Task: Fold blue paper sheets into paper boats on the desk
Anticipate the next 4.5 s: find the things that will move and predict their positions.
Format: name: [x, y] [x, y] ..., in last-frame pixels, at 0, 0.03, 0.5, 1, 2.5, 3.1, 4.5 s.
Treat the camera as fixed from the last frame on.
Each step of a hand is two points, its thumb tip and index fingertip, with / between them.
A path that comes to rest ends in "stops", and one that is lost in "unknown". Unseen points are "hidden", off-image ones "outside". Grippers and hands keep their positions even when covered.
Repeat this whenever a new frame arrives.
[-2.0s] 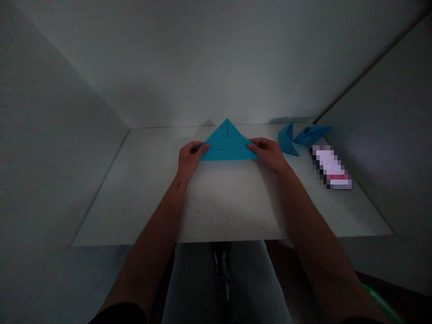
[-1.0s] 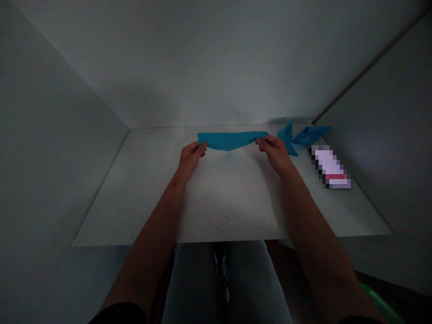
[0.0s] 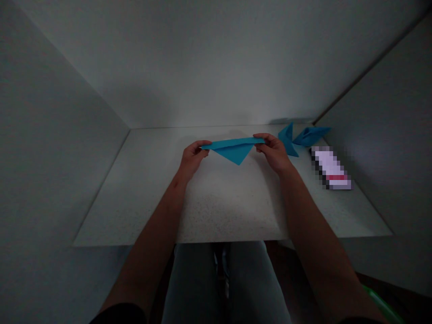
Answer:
blue folded paper boat: [234, 149] [234, 148] [229, 139] [230, 141] [232, 161] [231, 161] [228, 151]
left hand: [208, 150]/[210, 144] [209, 150]/[209, 144] [212, 146]/[207, 145] [215, 150]/[209, 148] [218, 158]/[219, 158] [219, 158]/[218, 156] [222, 155]/[217, 147]
right hand: [254, 144]/[254, 138] [254, 143]/[254, 139] [251, 142]/[252, 140] [248, 145]/[251, 139] [241, 156]/[240, 155] [241, 155]/[243, 154] [239, 154]/[236, 144]

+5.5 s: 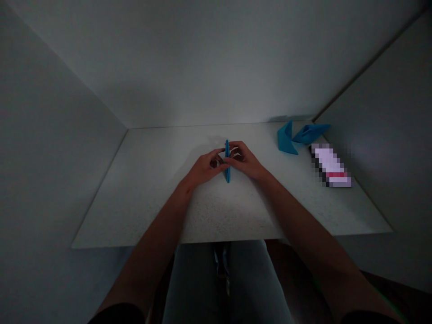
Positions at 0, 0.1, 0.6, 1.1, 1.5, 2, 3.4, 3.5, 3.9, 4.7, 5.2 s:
blue folded paper boat: [227, 160] [227, 160] [226, 156] [225, 151] [224, 153] [224, 144] [211, 150] [209, 149] [212, 153] [290, 135] [281, 146]
left hand: [228, 165]/[227, 150] [228, 165]/[227, 150] [215, 154]/[219, 147] [221, 154]/[217, 152] [219, 153]/[215, 144] [208, 142]/[206, 147] [181, 135]/[192, 142] [179, 134]/[190, 142] [188, 134]/[198, 144] [195, 135]/[205, 143] [200, 141]/[206, 145]
right hand: [225, 161]/[226, 146] [225, 160]/[225, 146] [233, 152]/[227, 144] [233, 149]/[228, 148] [230, 155]/[228, 142] [239, 143]/[241, 146] [243, 142]/[230, 154] [243, 143]/[230, 144] [234, 160]/[229, 156] [286, 148]/[291, 140] [286, 157]/[284, 156]

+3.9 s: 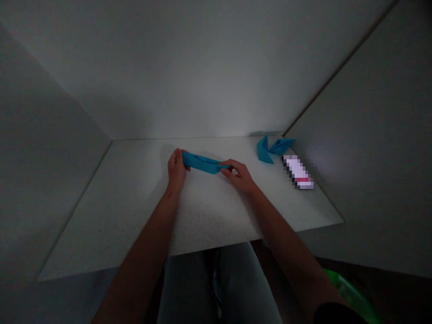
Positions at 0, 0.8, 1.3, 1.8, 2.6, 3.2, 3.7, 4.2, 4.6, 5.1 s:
blue folded paper boat: [204, 164] [266, 148] [258, 157] stops
blue folded paper boat: [264, 151] [264, 151] [266, 158] [365, 241] [281, 284] [266, 269] [256, 270] [264, 289] [236, 254] [245, 264]
left hand: [179, 146]/[188, 155] [186, 148]/[195, 154] [190, 153]/[196, 157] [205, 181]/[202, 179] [225, 204]/[216, 200] [220, 199]/[214, 194] [217, 198]/[208, 190] [226, 205]/[215, 192] [216, 196]/[204, 189] [219, 195]/[215, 184]
right hand: [222, 170]/[217, 166] [265, 158]/[268, 151] [265, 165]/[263, 165] [266, 185]/[265, 185] [249, 198]/[245, 184] [238, 196]/[242, 176] [235, 197]/[232, 175] [231, 203]/[232, 173] [222, 206]/[220, 185] [218, 206]/[217, 188]

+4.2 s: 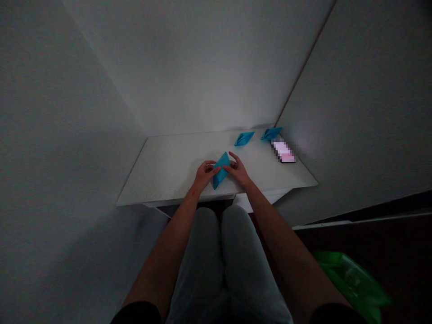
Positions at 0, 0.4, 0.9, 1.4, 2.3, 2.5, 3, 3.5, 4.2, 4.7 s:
blue folded paper boat: [221, 170] [212, 168] [216, 173] [220, 171] [221, 171] [221, 169] [223, 167] [221, 169] [213, 165] [210, 163]
left hand: [220, 167]/[215, 164] [214, 164]/[207, 162] [216, 163]/[214, 159] [215, 167]/[216, 163] [216, 166]/[215, 162] [218, 166]/[215, 162] [216, 164]/[203, 153] [212, 164]/[211, 158] [201, 158]/[202, 163] [197, 158]/[200, 162]
right hand: [223, 167]/[227, 152] [218, 170]/[218, 159] [215, 171]/[216, 162] [269, 153]/[279, 148] [221, 169]/[225, 161] [217, 177]/[222, 162] [228, 165]/[226, 163] [229, 166]/[228, 155] [218, 175]/[221, 168] [222, 169]/[221, 168]

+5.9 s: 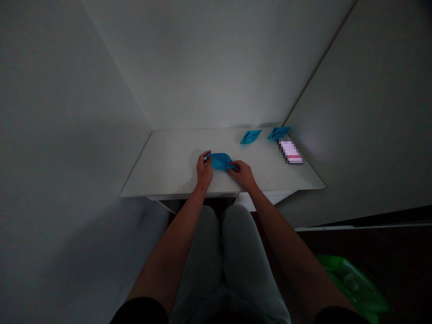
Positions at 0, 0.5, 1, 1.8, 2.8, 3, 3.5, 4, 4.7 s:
blue folded paper boat: [221, 161] [222, 160] [223, 161] [232, 162] [229, 161] [229, 162] [225, 161] [225, 162] [231, 155]
left hand: [210, 154]/[210, 152] [219, 162]/[216, 156] [219, 164]/[213, 152] [218, 161]/[216, 156] [211, 162]/[213, 160] [216, 168]/[215, 164] [213, 167]/[214, 163] [211, 166]/[212, 166] [211, 164]/[209, 164]
right hand: [228, 169]/[229, 164] [231, 164]/[231, 166] [239, 159]/[239, 160] [252, 156]/[251, 158] unknown

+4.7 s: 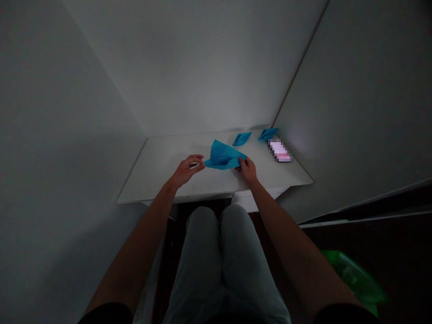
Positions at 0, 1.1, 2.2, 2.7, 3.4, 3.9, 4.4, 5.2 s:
blue folded paper boat: [224, 157] [229, 165] [226, 161] [226, 159] [216, 164] [210, 172] [198, 174] [155, 167]
left hand: [204, 166]/[202, 166] [204, 170]/[201, 168] [210, 158]/[210, 160] [216, 160]/[213, 161] [218, 165]/[215, 160] [208, 181]/[208, 170] [207, 166]/[199, 160] [159, 172]/[164, 166]
right hand: [239, 156]/[238, 161] [250, 154]/[246, 154] unknown

